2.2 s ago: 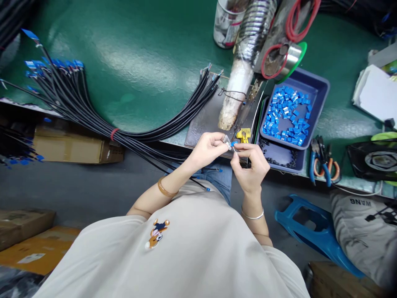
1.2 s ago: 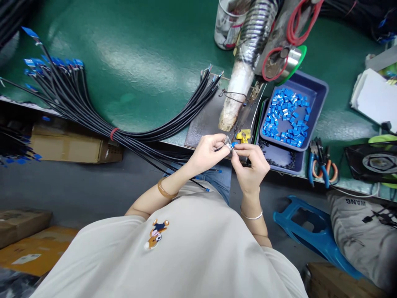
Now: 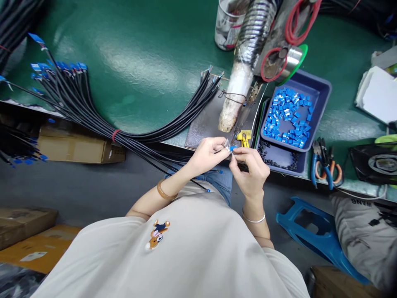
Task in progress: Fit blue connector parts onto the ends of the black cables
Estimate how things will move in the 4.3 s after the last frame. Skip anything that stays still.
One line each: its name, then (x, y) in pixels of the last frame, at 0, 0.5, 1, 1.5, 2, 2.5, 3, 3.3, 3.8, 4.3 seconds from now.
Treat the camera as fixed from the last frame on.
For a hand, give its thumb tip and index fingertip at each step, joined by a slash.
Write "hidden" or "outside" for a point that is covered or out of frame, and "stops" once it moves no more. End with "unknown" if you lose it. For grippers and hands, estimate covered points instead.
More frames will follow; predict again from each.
black cable: (175, 158) (172, 161) (168, 170) (171, 168) (170, 166) (170, 164) (171, 162) (172, 160) stops
blue connector: (233, 149) (237, 165) (241, 172) (225, 160) (232, 160) (233, 160) (232, 156) (234, 151) (235, 146) (235, 150)
left hand: (227, 151)/(218, 154) (231, 166)/(226, 170) (229, 178)/(227, 183) (230, 168)/(222, 171) (230, 164)/(228, 164) (230, 164)/(230, 165) (230, 158)/(229, 160) (232, 153)/(231, 155) (232, 149)/(231, 149) (232, 152)/(230, 150)
right hand: (234, 157)/(233, 162) (248, 156)/(250, 159) (259, 165)/(259, 169) (231, 166)/(226, 160) (233, 166)/(230, 161) (237, 157)/(235, 159) (239, 156)/(239, 152) (247, 156)/(248, 152) (237, 152)/(236, 154) (237, 157)/(237, 157)

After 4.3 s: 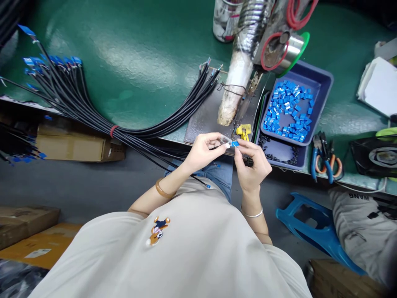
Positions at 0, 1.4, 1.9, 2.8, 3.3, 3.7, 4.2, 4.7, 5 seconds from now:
left hand: (232, 147)/(229, 145) (226, 143)/(224, 144) (226, 143)/(222, 143) (226, 143)/(222, 145) (225, 142)/(224, 144) (224, 145)/(222, 147) (228, 148)/(224, 147) (224, 143)/(222, 147) (223, 141)/(223, 145)

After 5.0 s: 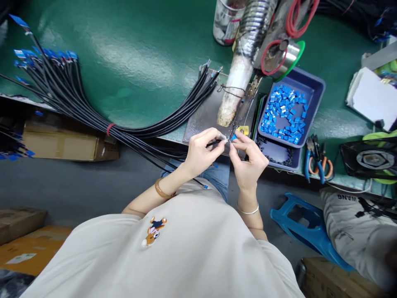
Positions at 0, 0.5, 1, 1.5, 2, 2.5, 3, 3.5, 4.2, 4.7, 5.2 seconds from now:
blue connector: (233, 138) (231, 150) hidden hidden hidden hidden hidden hidden hidden hidden hidden
black cable: hidden hidden (187, 101) (180, 109) (143, 159) (166, 158) (170, 158) (164, 158) (162, 157) (162, 157) (165, 158)
thin solder wire: hidden hidden (257, 152) (275, 157) (262, 157) (255, 127) (262, 125) (256, 120) (255, 116) (257, 122) (256, 127)
small black sleeve: hidden hidden hidden hidden hidden hidden (262, 157) (223, 155) (224, 158) (229, 161) (227, 162)
left hand: (222, 142)/(222, 145) (224, 154)/(223, 156) (191, 116)/(191, 113) (177, 115)/(177, 116) (221, 195)/(227, 188) (229, 155)/(222, 156) (234, 179)/(223, 181) (226, 155)/(218, 161) (227, 158)/(216, 165) (228, 161)/(219, 166) (228, 165)/(219, 170)
right hand: (232, 146)/(231, 149) (236, 150)/(236, 152) (281, 163)/(285, 169) (305, 209)/(293, 199) (284, 173)/(270, 166) (232, 154)/(230, 152) (264, 154)/(260, 154) (225, 156)/(225, 153) (225, 155)/(226, 159) (236, 158)/(232, 156) (232, 162)/(229, 165)

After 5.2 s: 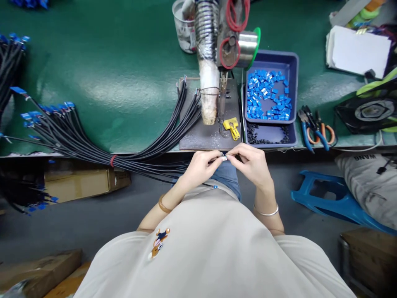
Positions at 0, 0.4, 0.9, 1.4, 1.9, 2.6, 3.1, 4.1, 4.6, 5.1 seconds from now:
thin solder wire: (241, 116) (244, 112) (260, 92) (259, 88) (248, 105) (236, 111) stops
small black sleeve: hidden hidden hidden (254, 131) (266, 134) (228, 151) (227, 153) (227, 155) (226, 157) (223, 154)
left hand: (226, 158)/(219, 166) (219, 152)/(216, 161) (224, 182)/(219, 183) (217, 150)/(218, 150) (229, 152)/(224, 156) (227, 151)/(221, 158) (226, 157)/(220, 160) (227, 156)/(221, 158) (223, 162)/(219, 157) (227, 152)/(222, 153)
right hand: (229, 154)/(227, 158) (236, 153)/(234, 159) (259, 130)/(257, 131) (257, 131)/(256, 131) (268, 132)/(272, 135) (230, 149)/(226, 147) (230, 152)/(225, 150) (230, 152)/(231, 155) (227, 154)/(230, 158) (225, 156)/(224, 160)

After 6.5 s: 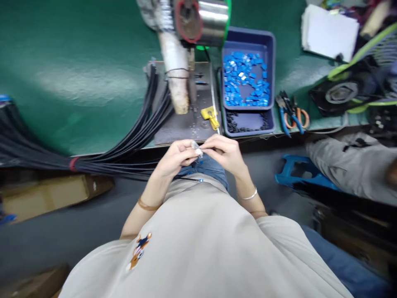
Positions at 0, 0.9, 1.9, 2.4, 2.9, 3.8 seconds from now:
black cable: (136, 169) (151, 167) (143, 170) (140, 168) (131, 169) (140, 171)
thin solder wire: (213, 99) (224, 97) (218, 104) (213, 104) (215, 94) (219, 75)
blue connector: hidden hidden hidden hidden (251, 99) (243, 109)
left hand: (204, 152)/(195, 155) (207, 160)/(199, 161) (205, 145)/(200, 148) (204, 149)/(201, 154) (190, 141)/(186, 145) (200, 142)/(193, 147)
right hand: (204, 150)/(199, 150) (207, 155)/(205, 156) (228, 140)/(228, 130) (220, 143)/(223, 147) (251, 97)/(252, 97) (244, 105)/(250, 108)

